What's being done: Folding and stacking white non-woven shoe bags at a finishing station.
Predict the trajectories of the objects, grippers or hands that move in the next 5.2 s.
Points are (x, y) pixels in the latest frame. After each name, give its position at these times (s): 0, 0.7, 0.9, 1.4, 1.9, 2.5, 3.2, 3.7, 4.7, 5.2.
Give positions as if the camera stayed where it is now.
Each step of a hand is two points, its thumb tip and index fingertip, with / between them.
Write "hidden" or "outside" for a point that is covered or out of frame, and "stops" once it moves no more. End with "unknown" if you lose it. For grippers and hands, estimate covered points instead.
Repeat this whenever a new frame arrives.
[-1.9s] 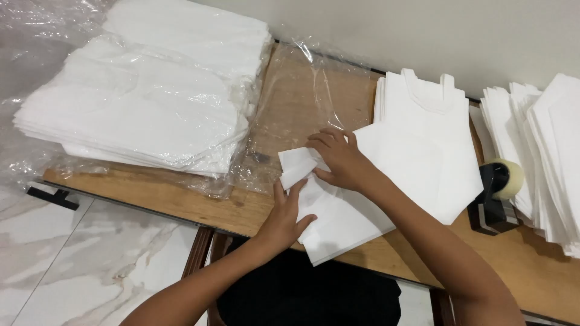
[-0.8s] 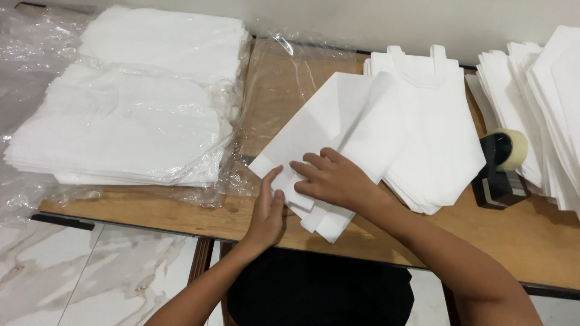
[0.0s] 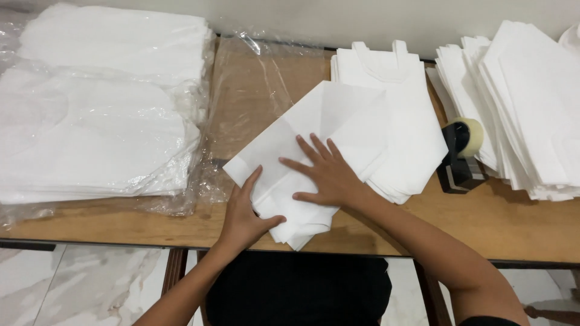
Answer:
white non-woven bag bundle: (313, 156) (311, 156) (312, 158) (320, 164) (327, 163) (323, 170) (324, 167) (324, 180) (281, 187) (251, 161)
left hand: (283, 218)/(260, 164) (284, 218)/(261, 164) (283, 217)/(260, 162) (280, 208)/(257, 180) (287, 216)/(292, 207) (291, 223)/(285, 208) (289, 221)/(286, 206) (293, 216)/(283, 191) (253, 162)/(240, 155) (140, 147)/(161, 138)
right hand: (290, 196)/(281, 161) (283, 208)/(264, 177) (290, 197)/(278, 163) (342, 127)/(357, 94) (291, 179)/(282, 161) (323, 149)/(330, 118) (335, 164)/(323, 148) (333, 177)/(351, 139) (349, 225)/(337, 193) (359, 194)/(354, 182)

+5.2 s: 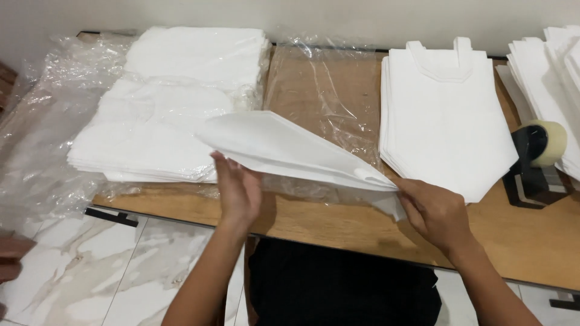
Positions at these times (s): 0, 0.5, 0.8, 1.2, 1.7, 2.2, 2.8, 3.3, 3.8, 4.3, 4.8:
white non-woven bag bundle: (295, 156) (304, 172) (326, 174) (342, 168) (404, 200) (447, 191) (460, 207) (453, 218) (378, 211) (418, 217) (444, 201)
clear plastic sleeve: (322, 104) (322, 104) (322, 104) (322, 104) (310, 127) (317, 119) stops
left hand: (205, 139)/(222, 134) (246, 153)/(255, 151) (261, 164)/(256, 158) (302, 164)/(305, 161) (315, 195)/(313, 194) (313, 175)/(313, 179) (313, 190)/(319, 185) (313, 193)/(317, 186) (325, 198)/(330, 188) (345, 187)/(343, 193) (341, 200)/(341, 203)
right hand: (401, 195)/(396, 183) (366, 220)/(353, 215) (387, 190)/(381, 177) (349, 170)/(328, 156) (375, 152)/(365, 130) (409, 161)/(426, 181) (407, 153)/(415, 167) (408, 155)/(409, 165) (386, 154)/(367, 161) (401, 145)/(395, 157) (414, 125)/(411, 131)

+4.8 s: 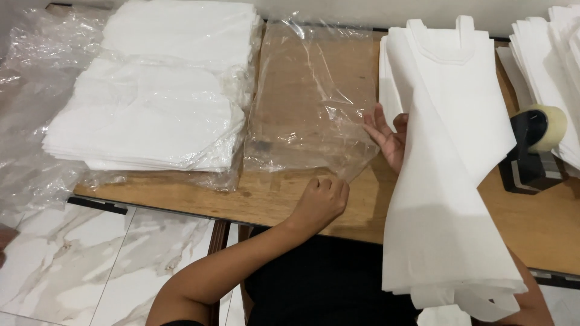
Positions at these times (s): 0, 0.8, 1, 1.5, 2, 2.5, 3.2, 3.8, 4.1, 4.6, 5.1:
white non-woven bag bundle: (442, 190) (465, 172) (470, 175) (408, 229) (413, 242) (381, 237) (382, 224) (358, 221) (350, 214) (346, 210) (334, 203)
clear plastic sleeve: (314, 101) (314, 108) (312, 113) (314, 99) (313, 108) (313, 101) (316, 102) (317, 102) (321, 99) (323, 93) (318, 92)
left hand: (335, 189)/(335, 192) (342, 202)/(334, 199) (327, 187)/(332, 176) (334, 182)/(333, 136) (319, 155)/(325, 132) (288, 118)/(322, 123) (350, 157)/(313, 116) (320, 146)/(290, 133) (305, 159)/(301, 146) (297, 152)/(275, 129) (284, 159)/(260, 135)
right hand: (414, 111)/(410, 117) (446, 99)/(438, 99) (441, 99)/(433, 105) (394, 193)/(378, 184) (402, 193)/(373, 163) (357, 180)/(339, 146) (351, 160)/(348, 120) (349, 182)/(357, 164) (344, 190)/(347, 159) (348, 168)/(380, 139) (365, 171)/(352, 147)

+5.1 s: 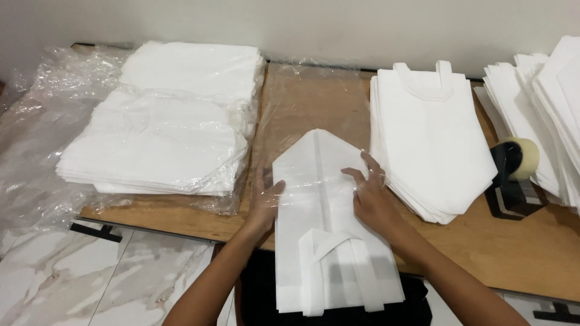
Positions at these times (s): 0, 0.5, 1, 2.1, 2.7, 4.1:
white non-woven bag bundle: (331, 225) (324, 214) (321, 204) (312, 189) (312, 181) (313, 159)
left hand: (284, 182)/(262, 160) (285, 185)/(283, 166) (304, 201)/(281, 172) (308, 208)/(301, 182) (304, 217)/(295, 177) (296, 229)/(298, 182)
right hand: (360, 194)/(347, 172) (352, 191)/(350, 175) (347, 195)/(346, 172) (342, 205)/(339, 183) (337, 261)/(324, 201) (340, 228)/(333, 189)

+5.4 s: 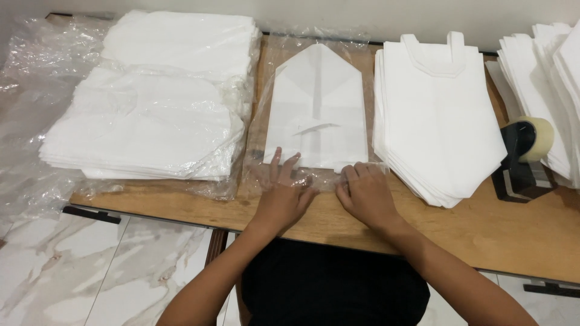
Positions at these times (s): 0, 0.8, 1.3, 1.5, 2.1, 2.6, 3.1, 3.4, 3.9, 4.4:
white non-woven bag bundle: (317, 110) (314, 108) (312, 99) (311, 99) (307, 100) stops
clear plastic sleeve: (315, 111) (313, 112) (312, 114) (311, 114) (311, 115) (306, 120) stops
white non-woven bag bundle: (439, 116) (439, 116) (439, 116) (439, 116) (439, 116) (439, 116) (431, 117) (426, 117) (444, 112) (454, 70)
left hand: (317, 192)/(309, 187) (306, 186)/(284, 158) (306, 186)/(286, 155) (305, 186)/(286, 158) (300, 185)/(281, 170) (429, 125)/(433, 84) (425, 94)/(386, 73) (417, 92)/(382, 74) (423, 70)/(427, 49) (414, 36)/(411, 7)
right hand: (340, 183)/(345, 179) (341, 188)/(341, 169) (338, 195)/(343, 158) (339, 195)/(341, 158) (329, 210)/(320, 186) (432, 112)/(467, 65) (459, 91)/(500, 76) (450, 92)/(488, 89) (477, 81)/(498, 84) (541, 13)/(528, 28)

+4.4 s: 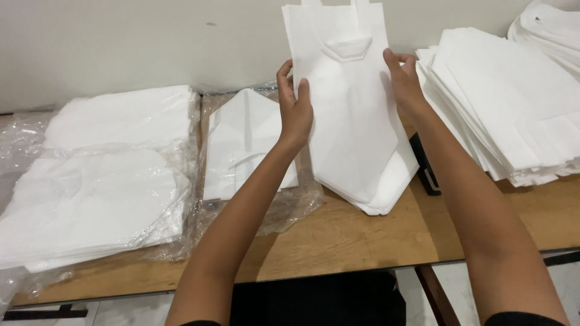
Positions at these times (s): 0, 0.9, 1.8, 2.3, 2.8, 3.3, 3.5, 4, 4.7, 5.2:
white non-woven bag bundle: (347, 100) (303, 159) (294, 187) (278, 186) (306, 186) (328, 179) (326, 192) (325, 190) (319, 189) (311, 191)
left hand: (303, 82)/(295, 61) (286, 194)/(283, 191) (233, 195)/(260, 181) (230, 198)/(240, 192) (236, 207)/(231, 195) (257, 219)/(260, 199) (257, 222)/(262, 208) (262, 225)/(264, 212) (255, 223)/(255, 205) (253, 221)/(234, 196)
right hand: (388, 50)/(392, 59) (275, 137)/(290, 94) (268, 210)/(262, 191) (322, 182)/(307, 170) (346, 160)/(347, 161) (265, 239)/(256, 207) (288, 213)/(287, 184) (355, 160)/(363, 138) (358, 165)/(366, 147) (360, 170)/(370, 151)

